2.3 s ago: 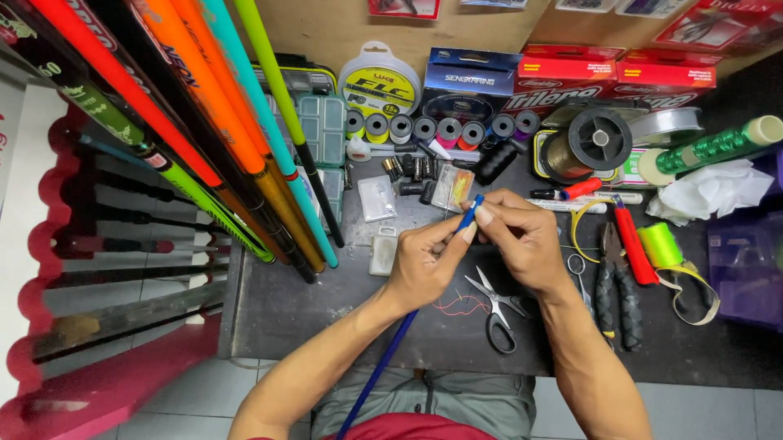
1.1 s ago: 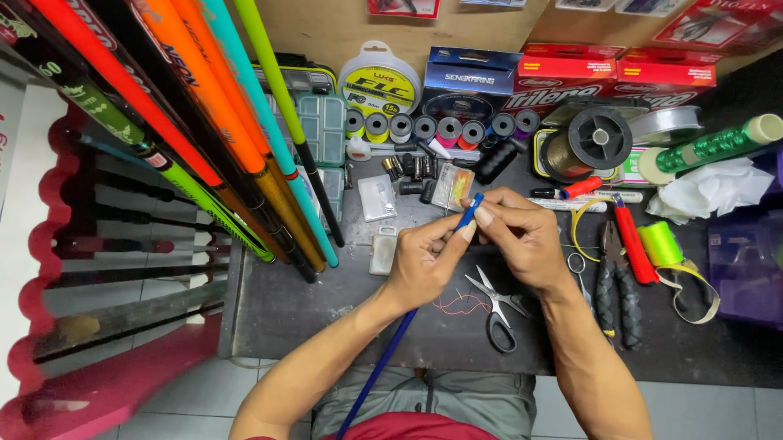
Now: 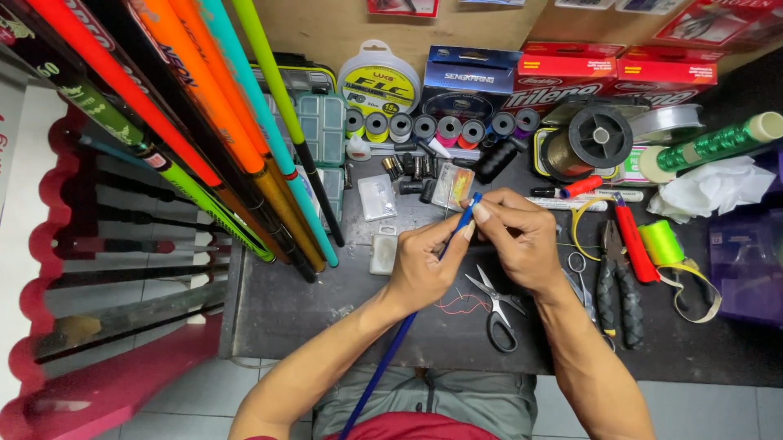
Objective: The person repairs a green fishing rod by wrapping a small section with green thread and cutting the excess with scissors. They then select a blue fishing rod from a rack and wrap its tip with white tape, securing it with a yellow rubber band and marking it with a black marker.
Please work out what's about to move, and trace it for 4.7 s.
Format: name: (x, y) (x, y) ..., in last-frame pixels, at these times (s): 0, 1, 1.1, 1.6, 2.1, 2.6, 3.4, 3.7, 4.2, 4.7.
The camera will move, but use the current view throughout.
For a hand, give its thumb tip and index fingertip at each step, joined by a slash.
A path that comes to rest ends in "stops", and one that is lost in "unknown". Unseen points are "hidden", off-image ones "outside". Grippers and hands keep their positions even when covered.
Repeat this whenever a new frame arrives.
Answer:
left hand: (468, 228)/(481, 214) (467, 229)/(478, 217) (467, 229)/(478, 219) (467, 229)/(478, 217) (470, 231)/(481, 219) (469, 237)/(471, 220) (465, 229)/(463, 215) (469, 231)/(467, 216) (469, 232)/(463, 216) (473, 235)/(463, 221)
right hand: (476, 210)/(461, 208) (473, 208)/(460, 203) (476, 210)/(459, 214) (476, 207)/(459, 213) (476, 206)/(463, 219) (494, 201)/(472, 196) (479, 206)/(475, 204) (485, 206)/(481, 207) (490, 210)/(487, 212) (486, 212)/(484, 218)

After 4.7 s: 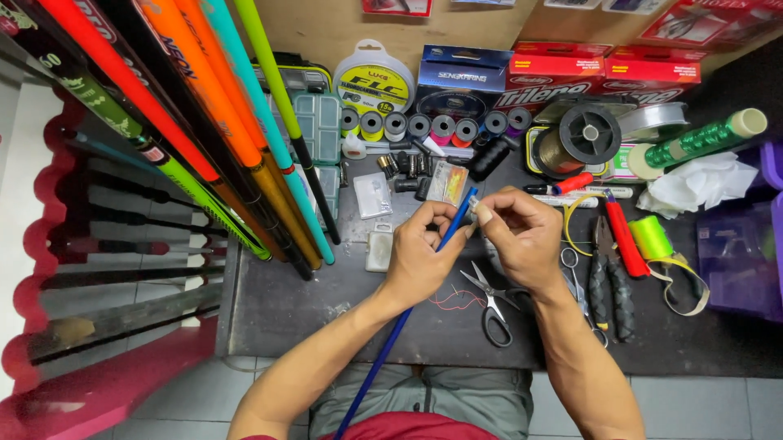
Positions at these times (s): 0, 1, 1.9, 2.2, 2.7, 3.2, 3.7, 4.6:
blue fishing rod section: (403, 318) (397, 330) (385, 326) stops
small white tape piece: (475, 203) (466, 226) hidden hidden (481, 242) hidden hidden (476, 226)
left hand: (468, 230)/(458, 216) (467, 233)/(460, 223) (460, 217)/(452, 208) (455, 219)/(450, 209) (460, 223)/(458, 209) (471, 237)/(471, 212) (466, 225)/(465, 205) (458, 229)/(463, 218)
right hand: (480, 206)/(478, 211) (475, 208)/(474, 213) (513, 240)/(528, 249) (493, 251)/(517, 238) (496, 239)/(492, 216) (477, 236)/(481, 221) (464, 258)/(462, 251) (484, 223)/(485, 215)

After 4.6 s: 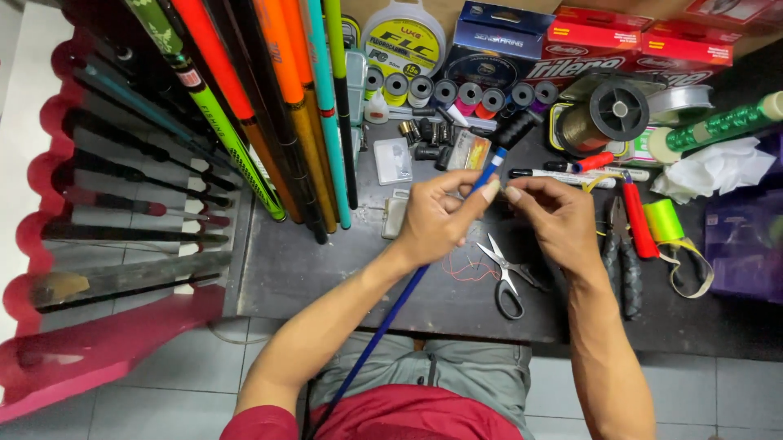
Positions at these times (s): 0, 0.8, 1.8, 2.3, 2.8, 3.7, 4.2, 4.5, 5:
blue fishing rod section: (406, 291) (403, 288) (407, 282) (418, 275) (421, 278) (417, 271) (429, 263) stops
small white tape piece: (504, 191) (492, 192) (525, 172) (701, 298) (693, 309) stops
small white tape strip: (497, 160) (488, 149) (487, 149) (489, 153) (490, 156) (492, 145) (500, 153) stops
left hand: (491, 191)/(495, 181) (485, 182)/(488, 168) (483, 180)/(487, 168) (486, 182)/(488, 178) (489, 184)/(489, 183) (478, 169)/(495, 166) (483, 178)/(496, 178) stops
right hand: (509, 191)/(510, 184) (499, 194)/(500, 187) (533, 171)/(531, 163) (712, 302)/(715, 298) (737, 311)/(737, 309) (511, 141)/(487, 137) (506, 160)/(489, 162) (506, 163)/(489, 166) (507, 163)/(488, 174)

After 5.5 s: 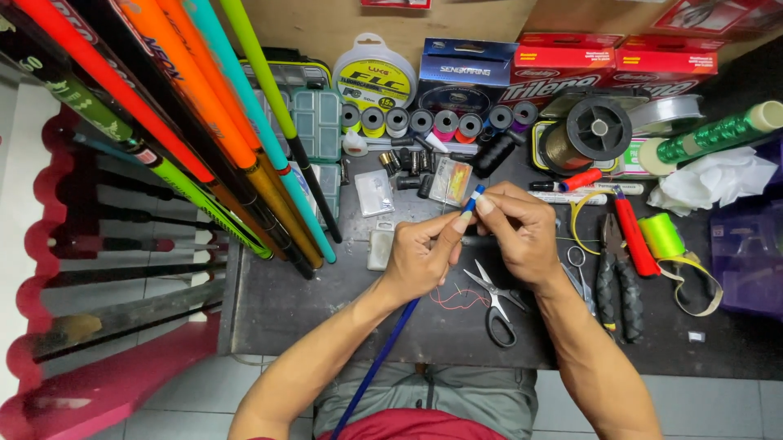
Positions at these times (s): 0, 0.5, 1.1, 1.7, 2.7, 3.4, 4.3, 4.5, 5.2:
left hand: (461, 222)/(476, 212) (462, 224)/(478, 222) (460, 222)/(472, 217) (464, 226)/(463, 215) (465, 227)/(462, 217) (466, 227)/(460, 219) stops
right hand: (480, 201)/(467, 219) (480, 199)/(470, 223) (489, 192)/(471, 215) (481, 199)/(472, 199) (481, 197)/(479, 200) (484, 201)/(482, 204) (487, 202)/(486, 205) stops

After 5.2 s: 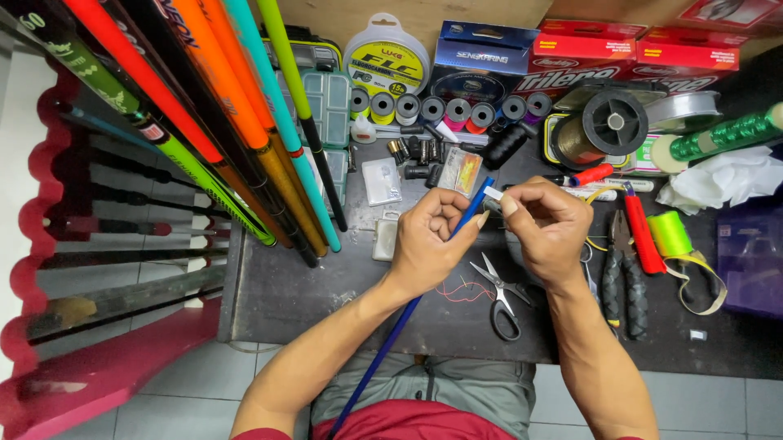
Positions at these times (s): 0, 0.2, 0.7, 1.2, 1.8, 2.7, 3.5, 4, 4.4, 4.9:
blue fishing rod section: (409, 309) (409, 309) (410, 309) (406, 308) (407, 306) (403, 328) stops
small white tape strip: (493, 193) (494, 194) (494, 196) (513, 191) (622, 255) hidden hidden hidden hidden hidden
curled yellow and white strip: (699, 285) (699, 285) (699, 285) (699, 285) (699, 285) (699, 285) (719, 341) (704, 295) (680, 302) (677, 319)
left hand: (479, 220)/(467, 207) (480, 222)/(468, 207) (481, 221)/(468, 209) (476, 217)/(463, 207) (474, 211)/(470, 214) (478, 221)/(476, 220) stops
right hand: (502, 195)/(503, 200) (501, 196)/(503, 200) (501, 198)/(504, 202) (526, 198)/(522, 200) (634, 261)/(632, 268) (705, 314)/(708, 329) (710, 320)/(712, 327) (729, 297)/(717, 328) (697, 322)/(706, 347) (704, 323)/(708, 331)

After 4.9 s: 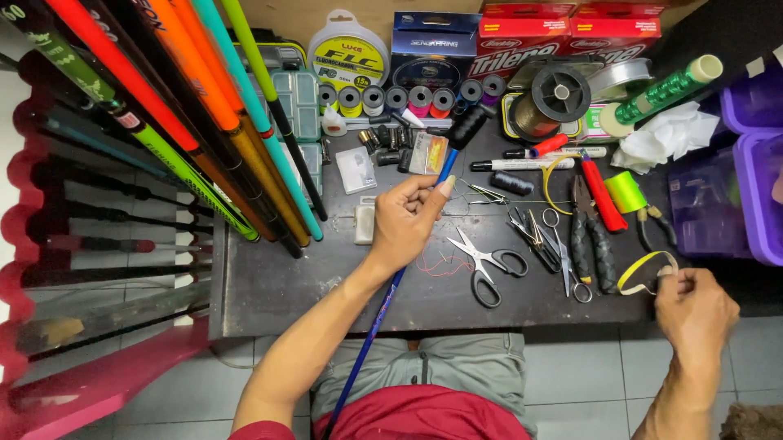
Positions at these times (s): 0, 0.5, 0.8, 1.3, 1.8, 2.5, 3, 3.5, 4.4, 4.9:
curled yellow and white strip: (647, 271) (675, 286) (685, 285) (680, 290) stops
right hand: (671, 272)/(677, 280) (698, 266)/(705, 278) (705, 288)/(724, 272) (721, 274)/(729, 277) (726, 277)/(738, 283) (731, 268)/(738, 283) (742, 276)/(745, 282) (746, 311)/(764, 275) unknown

